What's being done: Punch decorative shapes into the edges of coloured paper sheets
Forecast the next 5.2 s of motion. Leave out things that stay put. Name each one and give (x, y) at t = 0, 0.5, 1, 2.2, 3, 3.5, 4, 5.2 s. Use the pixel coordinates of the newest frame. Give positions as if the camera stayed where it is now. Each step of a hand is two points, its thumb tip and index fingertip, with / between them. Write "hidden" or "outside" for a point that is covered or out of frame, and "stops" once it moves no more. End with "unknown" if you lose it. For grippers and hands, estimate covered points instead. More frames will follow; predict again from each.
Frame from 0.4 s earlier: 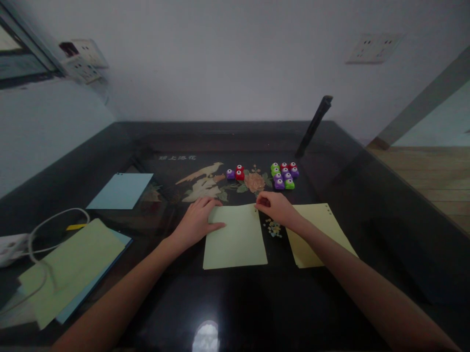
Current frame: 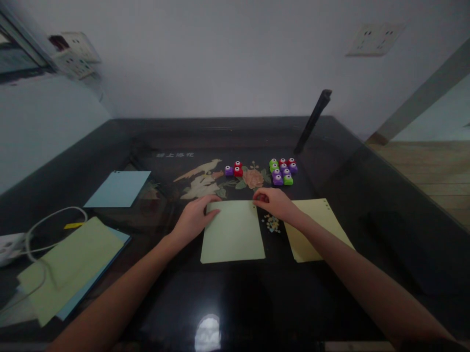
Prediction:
pale green paper sheet: (233, 230) (228, 219) (230, 226) (225, 227) (231, 237) (247, 257) (247, 257) (244, 254)
purple craft punch: (228, 171) (228, 171) (228, 171) (228, 171) (268, 180) (287, 218) (288, 225) (285, 228)
left hand: (217, 210)/(220, 202) (212, 198)/(205, 191) (213, 210)/(212, 217) (212, 210)/(209, 218) (217, 218)/(214, 226) (229, 236)/(226, 243) stops
right hand: (255, 202)/(255, 202) (250, 196)/(254, 200) (249, 202)/(256, 205) (229, 170)/(228, 164) (262, 185)/(266, 178) (283, 226)/(280, 209) (288, 232)/(282, 214) (283, 230)/(279, 224)

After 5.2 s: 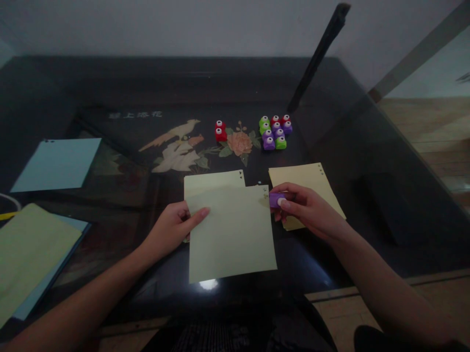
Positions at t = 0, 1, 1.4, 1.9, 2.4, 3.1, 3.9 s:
right hand: (275, 203)/(270, 195) (273, 209)/(270, 199) (271, 214)/(268, 202) (270, 215)/(267, 204) (266, 215)/(265, 204) stops

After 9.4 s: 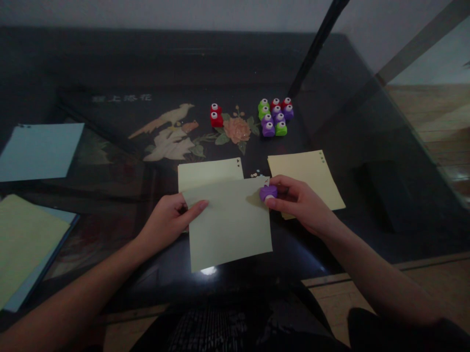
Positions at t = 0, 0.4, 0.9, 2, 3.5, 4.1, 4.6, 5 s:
pale green paper sheet: (229, 220) (229, 220) (230, 220) (234, 210) (218, 198) (220, 205) stops
purple craft punch: (269, 194) (268, 193) (269, 193) (270, 185) (281, 175) (301, 114) (292, 120) (292, 118)
left hand: (206, 204)/(203, 215) (206, 204)/(203, 214) (207, 204)/(203, 216) (210, 200)/(197, 213) (195, 187)/(192, 194) (196, 191)/(203, 189) (199, 192)/(205, 193) (200, 191)/(203, 194)
right hand: (262, 203)/(264, 191) (262, 202)/(264, 192) (262, 200)/(266, 192) (263, 188)/(266, 183) (278, 185)/(274, 164) (297, 113)/(301, 112) (291, 120)/(296, 118) (293, 114)/(299, 112)

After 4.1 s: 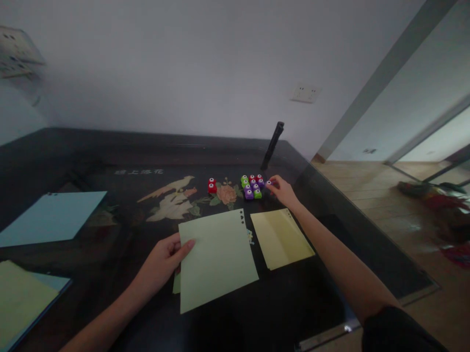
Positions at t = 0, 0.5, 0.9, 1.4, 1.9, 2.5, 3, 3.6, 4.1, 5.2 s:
pale green paper sheet: (216, 256) (217, 259) (217, 257) (217, 249) (236, 237) (286, 231) (283, 237) stops
left hand: (199, 242)/(201, 243) (201, 244)/(202, 246) (201, 243)/(201, 248) (196, 238)/(195, 243) (209, 223)/(205, 222) (260, 214)/(262, 208) (255, 220)/(259, 214) (254, 231)/(263, 226) (261, 243)/(267, 237) (191, 239)/(189, 215)
right hand: (266, 185)/(269, 183) (263, 188)/(267, 186) (264, 185)/(268, 183) (240, 234)/(245, 238) (258, 228)/(261, 229) (301, 223)/(302, 221) (296, 229)/(298, 223) (295, 222)/(295, 219) (296, 221)/(295, 220) (237, 223)/(239, 217)

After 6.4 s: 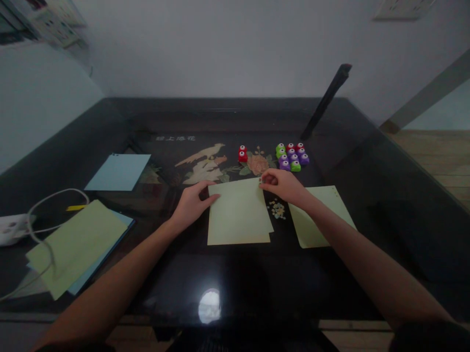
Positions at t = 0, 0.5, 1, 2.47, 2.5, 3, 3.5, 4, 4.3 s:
pale green paper sheet: (238, 211) (242, 208) (238, 213) (251, 234) (251, 233) (249, 236) stops
red craft punch: (242, 156) (242, 156) (242, 156) (293, 202) (293, 203) (291, 206) (289, 210) (285, 213) (283, 216)
left hand: (219, 195)/(217, 188) (218, 192)/(217, 192) (223, 196)/(222, 205) (237, 212)/(237, 221) (237, 212)/(236, 221) (235, 214)/(234, 223) (235, 215)/(234, 225) stops
right hand: (261, 186)/(262, 184) (263, 192)/(270, 194) (264, 167)/(261, 168) (289, 211)/(285, 197) (289, 211)/(284, 197) (292, 204)/(285, 203) (288, 208)/(282, 207) (281, 215)/(279, 209) (279, 220)/(279, 211)

